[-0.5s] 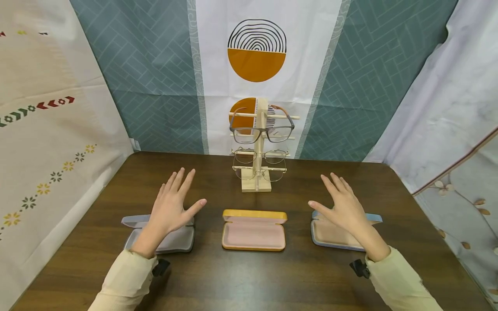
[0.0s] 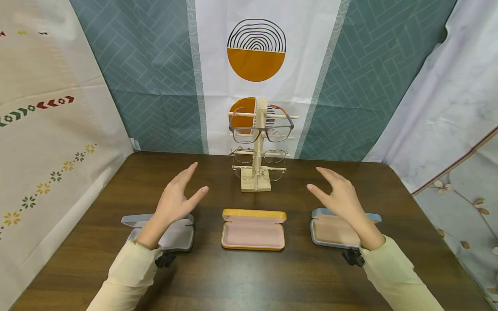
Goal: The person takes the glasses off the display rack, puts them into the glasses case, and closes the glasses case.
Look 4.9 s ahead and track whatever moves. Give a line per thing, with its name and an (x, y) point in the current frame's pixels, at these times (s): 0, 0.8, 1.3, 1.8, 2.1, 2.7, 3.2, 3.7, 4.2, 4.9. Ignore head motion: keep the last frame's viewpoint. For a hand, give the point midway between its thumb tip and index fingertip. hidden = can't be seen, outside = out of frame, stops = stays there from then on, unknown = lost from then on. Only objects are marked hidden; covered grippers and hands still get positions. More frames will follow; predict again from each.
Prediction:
left hand: (199, 176) (205, 164) (207, 154) (211, 143) (214, 138) (219, 125) (225, 119) (230, 118) stops
right hand: (311, 177) (305, 160) (300, 151) (298, 143) (297, 139) (294, 128) (289, 119) (287, 119) (290, 119) (292, 123)

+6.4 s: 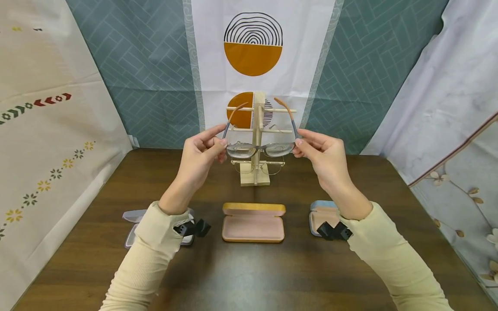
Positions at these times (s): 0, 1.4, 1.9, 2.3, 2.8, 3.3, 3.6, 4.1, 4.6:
gray-framed glasses with orange and blue temples: (261, 146) (261, 174) (261, 181) (261, 188) (261, 198) (261, 205) (260, 209) (260, 214) (259, 215)
left hand: (224, 133) (223, 159) (223, 167) (224, 173) (224, 183) (225, 190) (225, 195) (225, 199) (225, 200)
right hand: (295, 135) (297, 161) (296, 169) (295, 176) (297, 186) (296, 192) (295, 197) (293, 202) (292, 203)

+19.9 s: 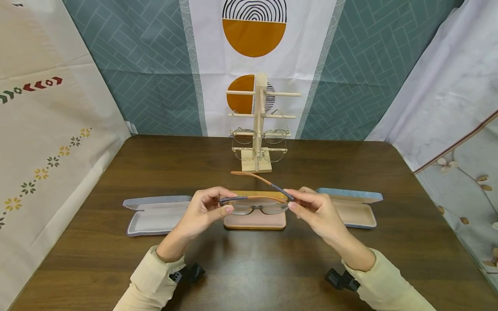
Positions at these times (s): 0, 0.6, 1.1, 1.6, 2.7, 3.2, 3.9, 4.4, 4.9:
left hand: (232, 203) (232, 204) (230, 199) (226, 191) (223, 201) (222, 203) (221, 202) (222, 205) (219, 207)

